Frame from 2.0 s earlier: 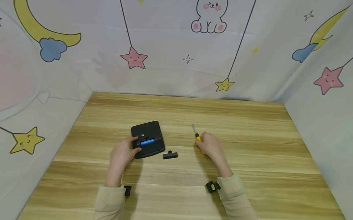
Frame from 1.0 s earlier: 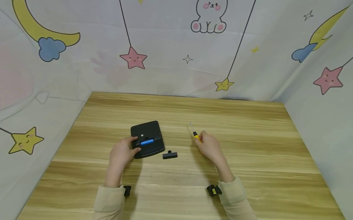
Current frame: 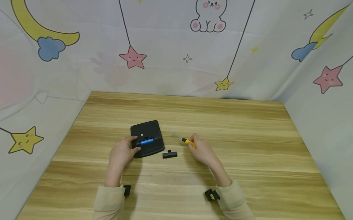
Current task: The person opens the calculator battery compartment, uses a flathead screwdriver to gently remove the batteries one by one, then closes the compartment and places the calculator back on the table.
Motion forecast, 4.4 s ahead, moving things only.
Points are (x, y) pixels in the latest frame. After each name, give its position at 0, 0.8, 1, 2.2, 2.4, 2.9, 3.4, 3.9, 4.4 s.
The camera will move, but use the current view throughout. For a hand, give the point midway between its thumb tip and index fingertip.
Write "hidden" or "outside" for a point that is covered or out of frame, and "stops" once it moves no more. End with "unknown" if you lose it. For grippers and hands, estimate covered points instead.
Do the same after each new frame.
yellow-handled screwdriver: (188, 141) (180, 146) (177, 146) (169, 145) (168, 144) (167, 144) (163, 144) (157, 142) (161, 140)
right hand: (185, 143) (176, 145) (173, 146) (167, 147) (166, 146) (165, 146) (162, 147) (159, 144) (160, 142)

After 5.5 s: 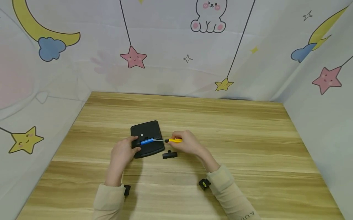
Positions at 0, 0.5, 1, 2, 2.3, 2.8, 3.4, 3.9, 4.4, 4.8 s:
yellow-handled screwdriver: (170, 141) (171, 141) (170, 140) (170, 142) (172, 142) (175, 141) (181, 140) (185, 140) (188, 140) (191, 139)
right hand: (168, 143) (168, 144) (168, 143) (167, 143) (169, 144) (172, 143) (177, 141) (182, 142) (185, 141) (188, 141)

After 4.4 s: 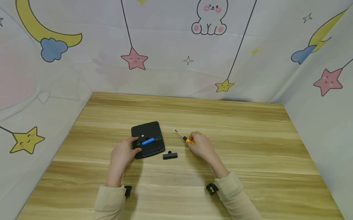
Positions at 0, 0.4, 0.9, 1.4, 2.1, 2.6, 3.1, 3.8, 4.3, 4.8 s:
yellow-handled screwdriver: (188, 141) (190, 141) (194, 140) (196, 141) (196, 141) (197, 141) (197, 141) (199, 144) stops
right hand: (185, 142) (189, 142) (192, 141) (195, 141) (195, 141) (195, 141) (195, 141) (193, 136) (191, 133) (187, 133)

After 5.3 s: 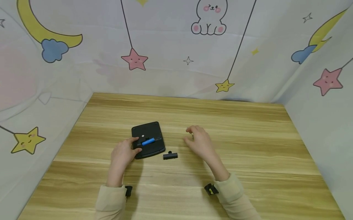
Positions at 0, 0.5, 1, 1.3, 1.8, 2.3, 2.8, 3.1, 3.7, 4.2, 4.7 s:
right hand: (182, 134) (173, 136) (166, 138) (162, 139) (155, 141) (148, 141) stops

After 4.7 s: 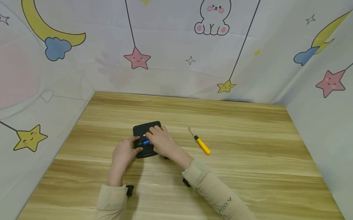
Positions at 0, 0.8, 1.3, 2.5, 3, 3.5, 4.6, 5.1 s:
blue battery: (148, 142) (149, 142) (151, 141) (164, 143) (172, 144) (178, 144) (185, 146) (185, 146)
right hand: (147, 140) (148, 139) (150, 140) (161, 142) (169, 143) (175, 144) (182, 145) (182, 145)

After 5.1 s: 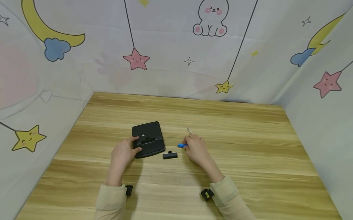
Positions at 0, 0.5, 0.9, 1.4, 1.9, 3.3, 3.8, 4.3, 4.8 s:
black battery cover: (170, 156) (170, 156) (170, 156) (170, 156) (170, 156) (168, 155) (167, 153) (164, 151) (157, 147)
right hand: (181, 145) (180, 146) (180, 145) (174, 145) (166, 150) (165, 153) (165, 152) (162, 150) (156, 147)

